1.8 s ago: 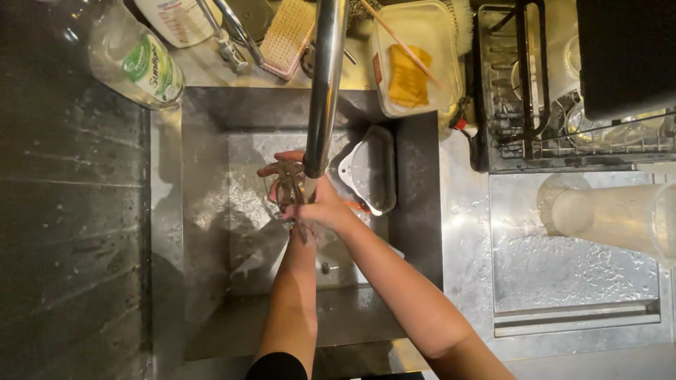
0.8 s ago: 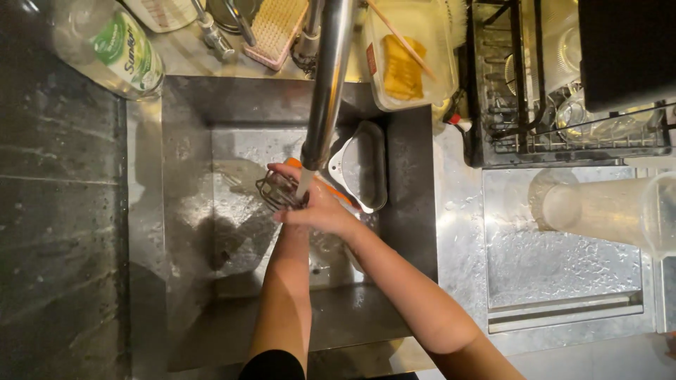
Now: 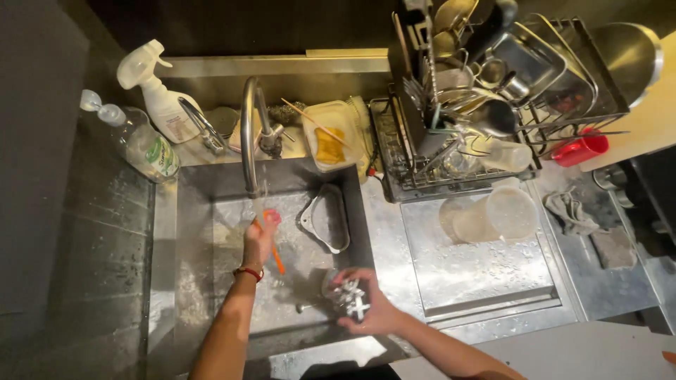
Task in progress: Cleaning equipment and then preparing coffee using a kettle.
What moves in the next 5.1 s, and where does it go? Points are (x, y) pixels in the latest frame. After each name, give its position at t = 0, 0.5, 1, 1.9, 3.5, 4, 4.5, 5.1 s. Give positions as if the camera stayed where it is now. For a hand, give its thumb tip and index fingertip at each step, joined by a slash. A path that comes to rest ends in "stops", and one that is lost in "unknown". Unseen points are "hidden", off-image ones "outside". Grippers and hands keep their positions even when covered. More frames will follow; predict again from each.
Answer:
metal whisk beaters: (350, 298) (637, 34) (479, 61) hidden hidden hidden hidden hidden
translucent plastic squeeze bottle: (331, 284) (331, 284) (331, 284) (331, 284) (286, 227) (287, 243) (258, 264) (258, 280)
translucent nozzle bottle cap: hidden (347, 288) (347, 288) hidden (282, 204) (284, 208) (268, 213) (252, 217)
left hand: (269, 217)/(272, 211) (276, 212)/(281, 211) (266, 207)/(272, 209) (282, 228)/(289, 223) (288, 231)/(274, 199) (291, 238)/(272, 204) (270, 250)/(258, 212) (251, 241)/(260, 241)
right hand: (341, 321)/(349, 277) (631, 42)/outside (472, 79)/(478, 49) (296, 265)/(301, 233) (555, 69)/(550, 77) (520, 133)/(541, 110) (266, 208)/(279, 208) (245, 230)/(250, 229)

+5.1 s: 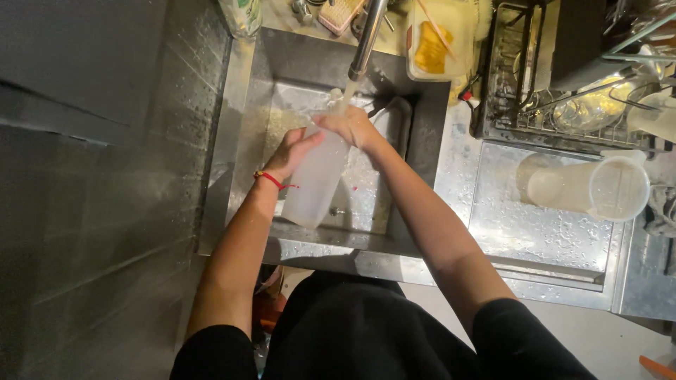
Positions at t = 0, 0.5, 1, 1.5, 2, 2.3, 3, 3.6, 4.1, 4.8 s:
translucent plastic squeeze bottle: (317, 177) (298, 185) (284, 181) (309, 181) (304, 188) (276, 192) (265, 208) (266, 209) (264, 213) (266, 207)
translucent nozzle bottle cap: (336, 110) (334, 122) (332, 134) (331, 131) (331, 129) (330, 128) (335, 124) (334, 128) (328, 117) (348, 126)
left hand: (320, 136)/(326, 139) (309, 147)/(337, 144) (295, 161)/(326, 152) (292, 155)/(320, 148) (300, 157)/(333, 158) (297, 168)/(323, 151) (287, 185)/(318, 169) stops
right hand: (318, 122)/(320, 122) (322, 123)/(308, 133) (331, 139)/(316, 128) (327, 128)/(315, 135) (321, 134)/(316, 138) (332, 116)/(321, 116) (341, 111)/(328, 116) (341, 112)/(326, 120) (338, 99)/(322, 104) (353, 113)/(337, 116)

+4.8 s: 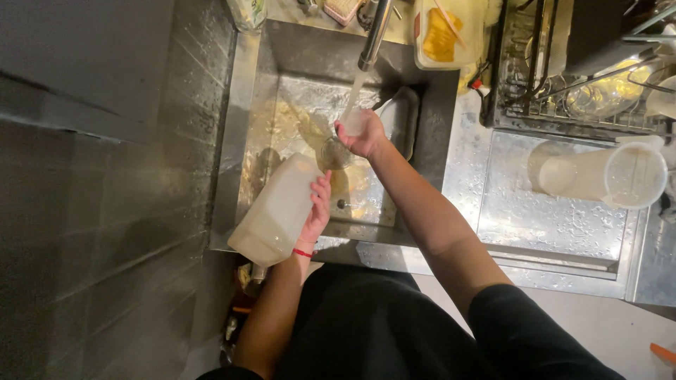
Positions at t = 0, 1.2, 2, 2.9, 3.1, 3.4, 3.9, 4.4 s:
translucent plastic squeeze bottle: (276, 210) (336, 135) (348, 114) (324, 123) (322, 123) (313, 130) (327, 124) (357, 107)
translucent nozzle bottle cap: (354, 122) (402, 171) (413, 187) (374, 114) (366, 105) (358, 101) (379, 114) (405, 136)
left hand: (295, 185)/(328, 172) (308, 98)/(322, 94) (360, 124)/(339, 87) (338, 126)/(308, 92) (332, 125)/(299, 93) (322, 132)/(289, 100) (340, 132)/(312, 94) (366, 116)/(341, 67)
right hand: (358, 109)/(343, 113) (407, 163)/(411, 144) (402, 197)/(421, 171) (363, 128)/(375, 93) (354, 123)/(366, 89) (349, 118)/(367, 112) (363, 124)/(383, 93) (390, 148)/(418, 118)

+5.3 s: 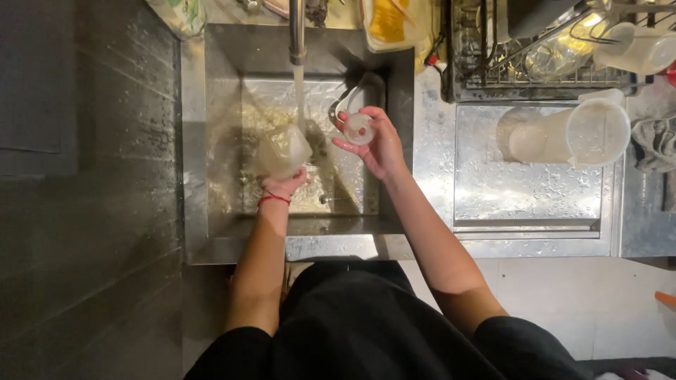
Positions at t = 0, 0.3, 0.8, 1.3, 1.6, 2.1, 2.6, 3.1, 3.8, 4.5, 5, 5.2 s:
translucent plastic squeeze bottle: (283, 151) (301, 179) (285, 158) (302, 160) (304, 135) (299, 124) (291, 128) (296, 133) (293, 131) (299, 130) (305, 150) (316, 164)
translucent nozzle bottle cap: (359, 129) (313, 113) (310, 110) (369, 181) (406, 175) (404, 180) (401, 180) (402, 180) (401, 182) (350, 107) (305, 119) (317, 129)
left hand: (267, 165)/(289, 151) (270, 166)/(296, 156) (233, 168)/(263, 155) (269, 131)/(296, 129) (318, 134)/(294, 101) (313, 130)/(282, 96) (309, 133)/(275, 103) (312, 138)/(276, 110) (309, 136)/(274, 107) (315, 132)/(283, 104) (320, 151)/(283, 104) (327, 163)/(296, 113)
right hand: (370, 123)/(362, 114) (316, 96)/(302, 98) (319, 98)/(296, 114) (369, 183)/(367, 171) (404, 174)/(404, 167) (403, 182)/(407, 172) (400, 180)/(405, 171) (400, 180)/(405, 171) (397, 182)/(403, 173) (347, 111)/(358, 91) (310, 127)/(310, 100) (313, 162)/(319, 106)

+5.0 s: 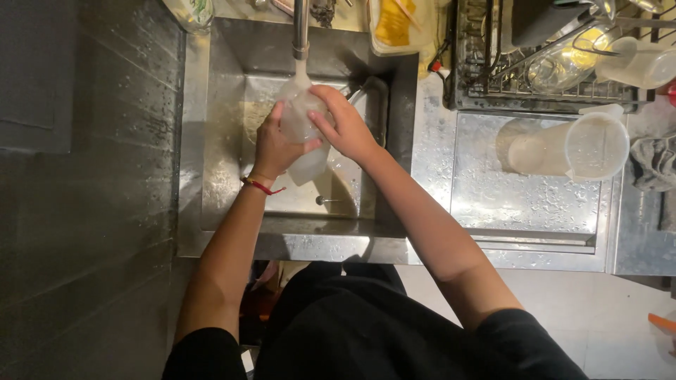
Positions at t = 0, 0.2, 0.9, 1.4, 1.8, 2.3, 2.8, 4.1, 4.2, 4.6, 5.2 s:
translucent plastic squeeze bottle: (304, 139) (314, 154) (329, 180) (337, 206) (344, 207) (336, 214) (292, 198) (252, 226) (251, 221) (265, 202) (282, 125)
translucent nozzle bottle cap: (305, 108) (317, 118) (344, 122) (342, 138) (341, 149) (340, 161) (293, 116) (299, 121) (301, 121) (311, 116) (351, 197)
left hand: (319, 142)/(285, 92) (325, 154)/(297, 102) (322, 140)/(324, 137) (321, 187)/(330, 171) (325, 191)/(356, 191) (321, 201)/(347, 200) (265, 183)/(286, 179) (223, 225)/(264, 209) (223, 225)/(266, 209) (250, 205)/(282, 191) (254, 128)/(284, 123)
right hand: (310, 116)/(312, 89) (311, 152)/(321, 95) (339, 143)/(350, 105) (351, 162)/(334, 163) (358, 163)/(334, 172) (343, 156)/(336, 154) (298, 101)/(285, 113) (287, 120)/(291, 113) (288, 127)/(293, 116) (302, 121)/(300, 108) (334, 178)/(347, 187)

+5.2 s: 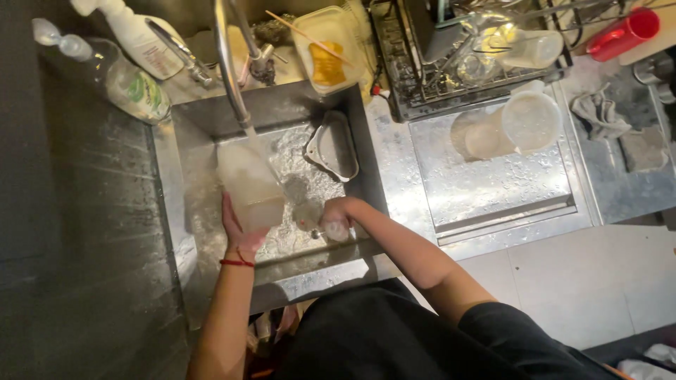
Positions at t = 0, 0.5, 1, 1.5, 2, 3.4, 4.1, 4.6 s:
translucent plastic squeeze bottle: (250, 184) (276, 170) (270, 171) (270, 173) (267, 172) (249, 271) (254, 272) (382, 196)
translucent nozzle bottle cap: (335, 227) (577, 9) hidden hidden hidden hidden hidden hidden
left hand: (225, 194)/(252, 181) (297, 188)/(259, 167) (294, 184)/(250, 168) (294, 185)/(248, 172) (291, 187)/(247, 168) (247, 260)/(263, 247) (241, 271)/(265, 253) (388, 223)/(369, 180)
right hand: (314, 214)/(330, 218) (573, 20)/(591, 8) (672, 16)/(675, 11) (402, 218)/(415, 191) (498, 205)/(501, 192) (307, 48)/(294, 60) (288, 69)/(290, 65) (290, 41)/(286, 32)

